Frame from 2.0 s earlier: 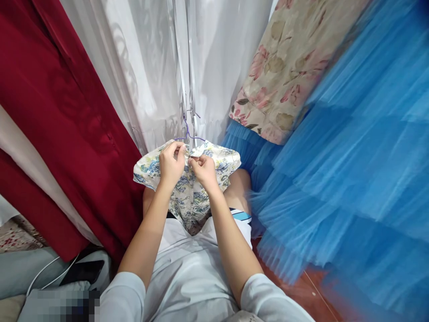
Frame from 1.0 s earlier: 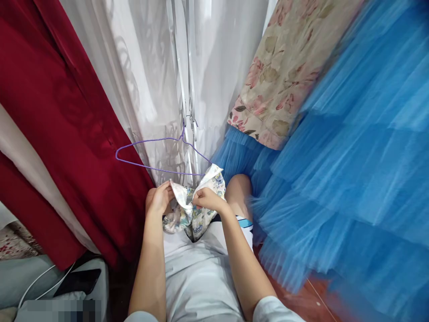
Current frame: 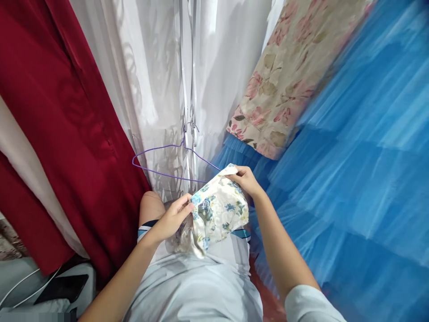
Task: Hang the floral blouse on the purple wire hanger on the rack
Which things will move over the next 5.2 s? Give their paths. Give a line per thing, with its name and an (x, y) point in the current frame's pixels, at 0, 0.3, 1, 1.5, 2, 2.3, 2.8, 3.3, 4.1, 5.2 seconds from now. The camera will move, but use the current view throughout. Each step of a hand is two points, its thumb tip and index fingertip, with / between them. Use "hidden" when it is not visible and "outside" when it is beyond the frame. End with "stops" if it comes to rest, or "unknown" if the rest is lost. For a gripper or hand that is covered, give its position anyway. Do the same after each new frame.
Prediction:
white floral blouse: (214, 215) (198, 201) (184, 191) (190, 190) (185, 214) (170, 249) (174, 212) (196, 189) (188, 194) (189, 190)
purple wire hanger: (178, 161) (178, 161) (177, 152) (188, 146) (155, 166) (167, 192) (179, 174) (205, 143) (195, 158) (195, 158)
left hand: (195, 205)/(196, 209) (190, 187)/(190, 188) (137, 161)/(141, 161) (149, 153)/(153, 151) (152, 169)/(154, 171) (194, 174)/(187, 182) unknown
right hand: (226, 175)/(226, 176) (209, 160)/(209, 164) (208, 159)/(207, 161) (228, 155)/(231, 164) (206, 188)/(196, 196) (201, 183)/(195, 181) (236, 176)/(228, 176) (250, 163)/(243, 165) (187, 205)/(187, 213) (200, 161)/(197, 168)

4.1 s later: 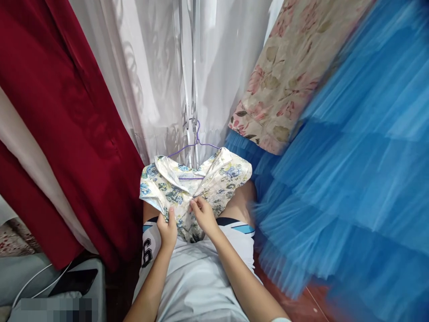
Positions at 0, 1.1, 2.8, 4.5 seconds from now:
white floral blouse: (192, 191) (193, 187) (209, 181) (215, 210)
left hand: (172, 210)/(169, 206) (195, 217)/(202, 214) (183, 196)/(182, 196) (210, 193)/(212, 196)
right hand: (191, 201)/(192, 209) (203, 158)/(200, 165) (225, 183)/(225, 188) unknown

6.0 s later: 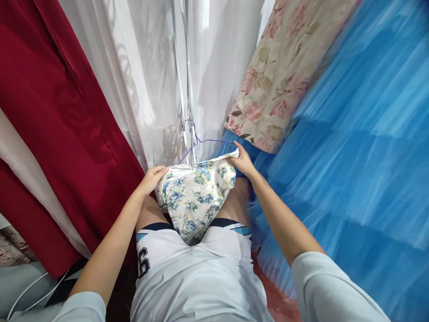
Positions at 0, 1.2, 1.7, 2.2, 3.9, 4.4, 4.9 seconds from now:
white floral blouse: (194, 195) (202, 193) (198, 191) (196, 187) hidden (186, 197) (187, 194)
purple wire hanger: (200, 151) (200, 153) (200, 153) (202, 145) hidden (182, 163) (182, 163)
left hand: (169, 170)/(167, 177) (162, 167)/(163, 167) (158, 183)/(158, 189) (153, 166)/(148, 158) unknown

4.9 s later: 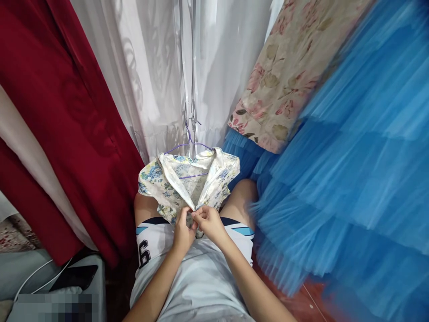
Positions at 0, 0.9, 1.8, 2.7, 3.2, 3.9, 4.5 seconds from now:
white floral blouse: (189, 190) (189, 187) (193, 190) (210, 217) (190, 200) (168, 189) (194, 188)
left hand: (192, 218)/(191, 211) (184, 192)/(184, 185) unknown
right hand: (192, 214)/(195, 218) (193, 157)/(193, 160) (191, 189)/(193, 193) (212, 190)/(209, 192) (215, 171)/(213, 174) (197, 181)/(193, 184) (230, 156)/(229, 161)

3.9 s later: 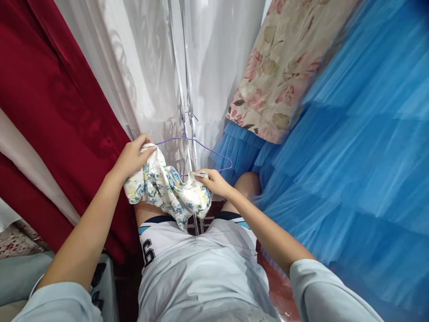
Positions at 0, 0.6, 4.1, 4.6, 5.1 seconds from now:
white floral blouse: (168, 188) (195, 184) hidden hidden (188, 180)
purple wire hanger: (186, 154) (189, 146) hidden hidden (193, 150)
left hand: (157, 148)/(156, 145) (170, 150)/(169, 152) unknown
right hand: (197, 178)/(193, 181) (230, 150)/(229, 155) (206, 288)/(162, 265) (202, 246)/(180, 242) (195, 191)/(197, 194)

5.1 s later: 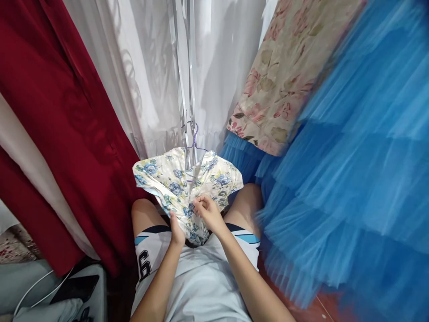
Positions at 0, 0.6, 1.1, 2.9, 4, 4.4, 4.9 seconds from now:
white floral blouse: (188, 190) (190, 194) (195, 190) (210, 188) (209, 229) (205, 221) (196, 208)
left hand: (173, 209)/(184, 200) (175, 213)/(164, 206) (199, 217)/(203, 218) (178, 189)/(178, 187) (201, 207)/(208, 208) (166, 207)/(168, 211) (159, 176)/(159, 178)
right hand: (195, 202)/(197, 204) (196, 207)/(198, 213) (196, 183)/(197, 192) (203, 204)/(205, 206) (216, 198)/(212, 199) (230, 190)/(225, 190) (222, 197)/(222, 186)

